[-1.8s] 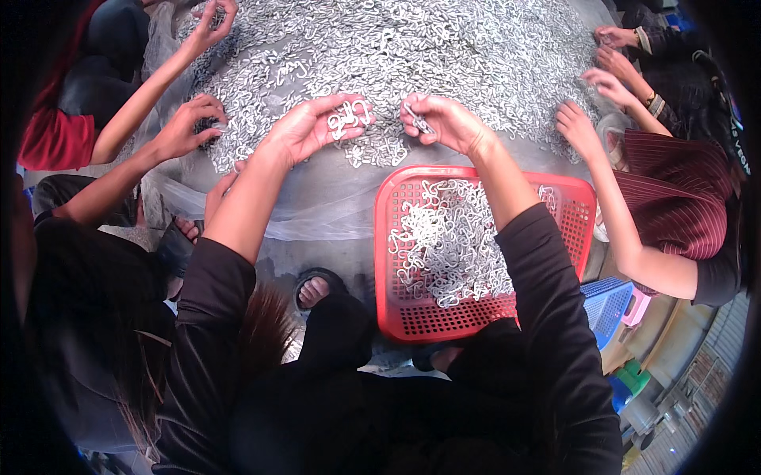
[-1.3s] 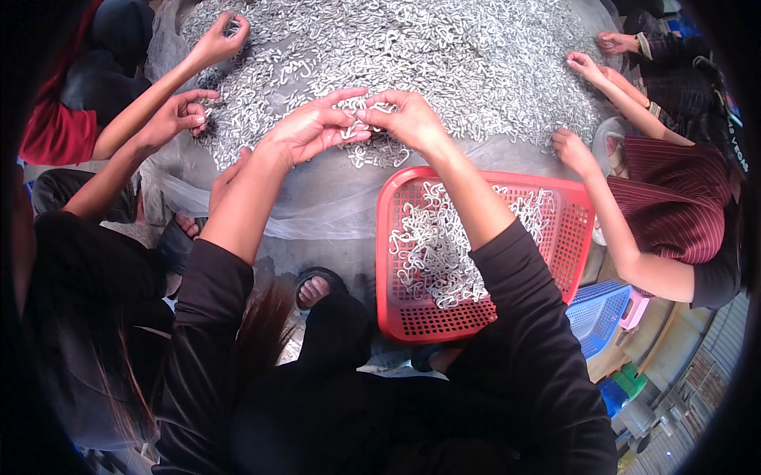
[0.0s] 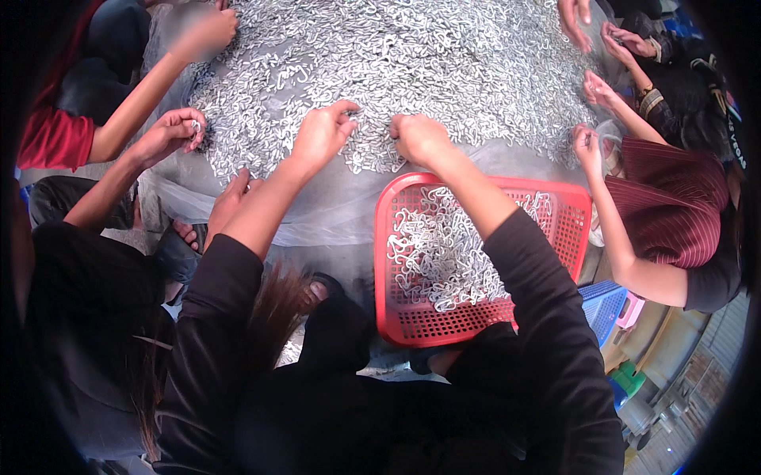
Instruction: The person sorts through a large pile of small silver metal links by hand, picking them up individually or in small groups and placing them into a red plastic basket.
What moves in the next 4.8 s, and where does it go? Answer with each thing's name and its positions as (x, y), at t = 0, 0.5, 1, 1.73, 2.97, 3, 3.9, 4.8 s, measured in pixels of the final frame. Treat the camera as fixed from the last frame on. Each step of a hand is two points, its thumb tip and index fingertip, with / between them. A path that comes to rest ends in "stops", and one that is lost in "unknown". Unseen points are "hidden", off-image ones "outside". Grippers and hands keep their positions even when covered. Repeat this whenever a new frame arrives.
bunch of silver metal links: hidden hidden (433, 85) hidden hidden hidden (477, 110) hidden
left hand: (354, 124)/(356, 111) (346, 77)/(357, 48) (332, 89)/(369, 47) (324, 110)/(336, 91) (384, 78)/(385, 78) (388, 79)/(388, 79) (429, 116)/(428, 110) (399, 120)/(399, 116)
right hand: (400, 144)/(400, 134) (419, 75)/(436, 49) (442, 96)/(418, 76) (410, 69)/(409, 71) (427, 88)/(437, 85) (434, 89)/(442, 87) (482, 98)/(474, 92) (471, 116)/(471, 110)

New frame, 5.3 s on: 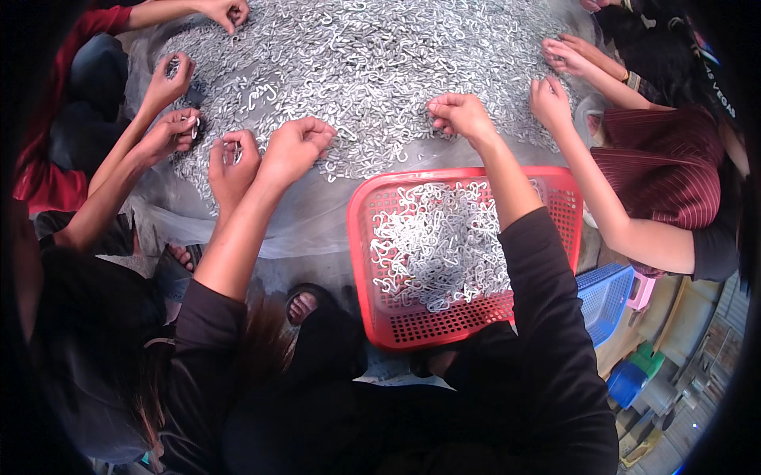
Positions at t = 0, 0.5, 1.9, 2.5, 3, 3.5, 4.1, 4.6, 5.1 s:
bunch of silver metal links: hidden hidden hidden hidden (311, 109) (308, 116) (306, 123) (270, 146) (280, 153)
bunch of silver metal links: hidden hidden hidden hidden hidden hidden (371, 100) (359, 97) (347, 94)
left hand: (326, 138)/(329, 136) (352, 187)/(347, 165) (348, 176)/(354, 165) (352, 144)/(351, 127) (310, 92)/(317, 95) (314, 88)/(314, 90) (324, 122)/(318, 118) (263, 130)/(268, 128) (312, 149)/(302, 145)
right hand: (430, 107)/(428, 109) (244, 190)/(243, 183) (223, 182)/(224, 177) (371, 158)/(393, 148) (378, 93)/(381, 98) (356, 102)/(367, 96) (371, 83)/(370, 85) (306, 146)/(305, 135) (343, 81)/(337, 83)

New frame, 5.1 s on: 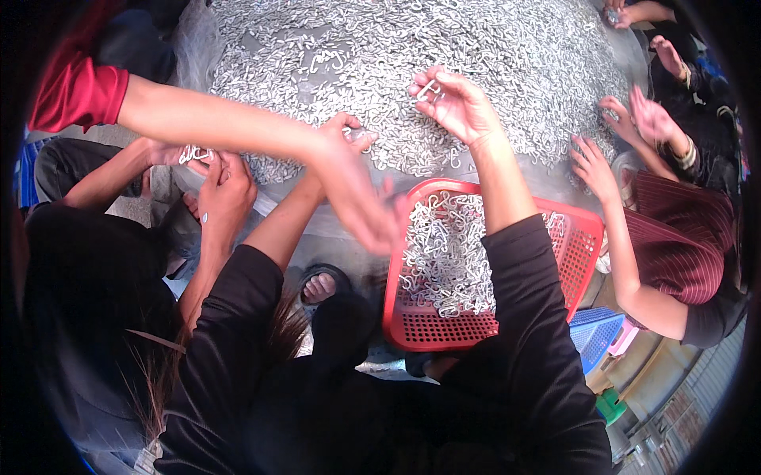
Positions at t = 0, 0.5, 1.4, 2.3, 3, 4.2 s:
bunch of silver metal links: (335, 125) (345, 136) (358, 124) hidden hidden hidden
left hand: (367, 130)/(357, 123) (351, 118)/(353, 120) (375, 133)/(365, 130) (374, 172)/(370, 144) (399, 119)/(382, 90) (400, 106)/(391, 92)
right hand: (430, 75)/(422, 74) (404, 100)/(405, 100) (486, 141)/(482, 136) (462, 159)/(461, 144) (437, 120)/(440, 105) (411, 101)/(421, 91)

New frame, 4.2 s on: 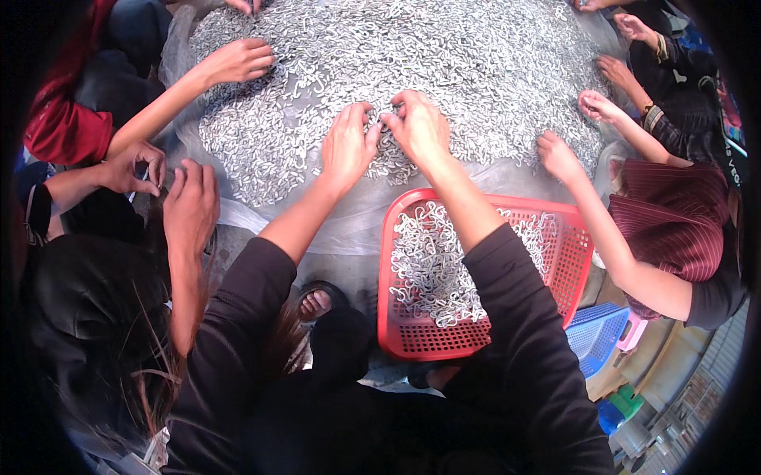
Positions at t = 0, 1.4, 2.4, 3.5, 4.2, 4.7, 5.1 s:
left hand: (378, 124)/(368, 111) (357, 99)/(347, 101) (356, 117)/(348, 125) (352, 142)/(346, 142) (355, 149)/(346, 151) (358, 122)/(363, 127) (396, 150)/(389, 137)
right hand: (388, 119)/(397, 107) (403, 112)/(409, 106) (426, 99)/(437, 101) (445, 117)/(456, 119) (456, 120)/(459, 126) (449, 99)/(452, 101) (476, 98)/(470, 96)

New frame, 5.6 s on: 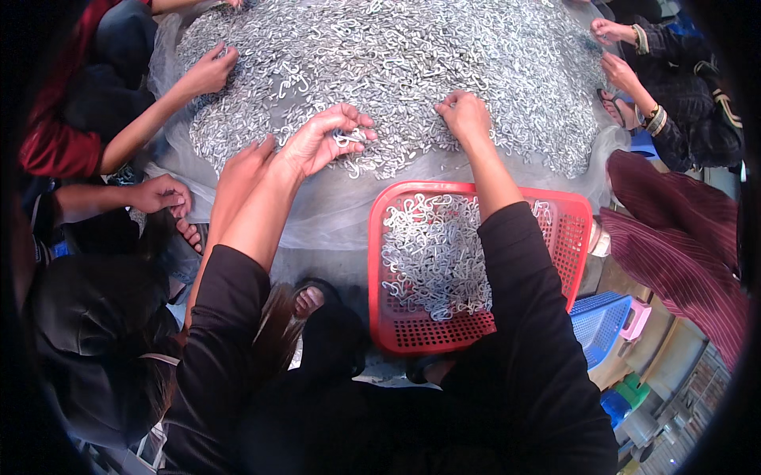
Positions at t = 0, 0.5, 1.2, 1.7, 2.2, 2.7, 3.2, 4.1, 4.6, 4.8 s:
bunch of silver metal links: (348, 139) (350, 150) (352, 163) (334, 152) (353, 164) (375, 178) (397, 193) hidden hidden hidden
bunch of silver metal links: hidden hidden hidden (453, 130) (421, 133) (387, 137) hidden hidden hidden hidden
left hand: (355, 119)/(359, 118) (379, 146)/(373, 142) (358, 138)/(354, 143) (334, 127)/(346, 128) (318, 146)/(316, 154) (328, 147)/(319, 151) (387, 194)/(387, 197) (372, 168)/(363, 144) (338, 138)/(334, 127) (358, 156)/(350, 146)
right hand: (437, 107)/(450, 107) (445, 107)/(452, 104) (440, 126)/(447, 121) (463, 111)/(454, 106) (349, 166)/(355, 154) (363, 120)/(355, 117) (436, 215)/(436, 216) (384, 161)/(388, 153) (398, 123)/(401, 117) (376, 132)/(382, 126)

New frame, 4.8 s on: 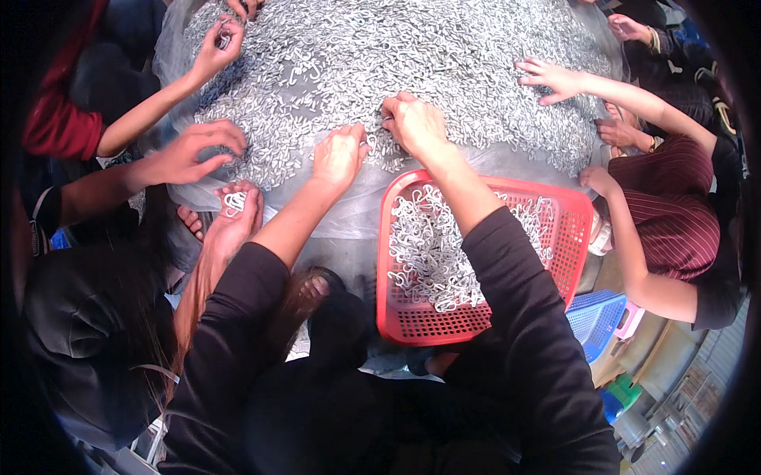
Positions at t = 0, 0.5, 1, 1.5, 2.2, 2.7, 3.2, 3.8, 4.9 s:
left hand: (367, 146)/(359, 136) (329, 101)/(344, 105) (347, 112)/(339, 114) (402, 145)/(401, 137) (371, 96)/(373, 87) (389, 85)/(385, 80) (382, 95)/(380, 91) (359, 94)/(345, 96) (359, 88)/(360, 87)
right hand: (387, 122)/(392, 117) (414, 96)/(408, 102) (375, 138)/(373, 138) (462, 194)/(454, 178) (422, 89)/(419, 87) (454, 97)/(450, 96) (408, 93)/(412, 93) (439, 88)/(438, 86) (406, 99)/(417, 100)

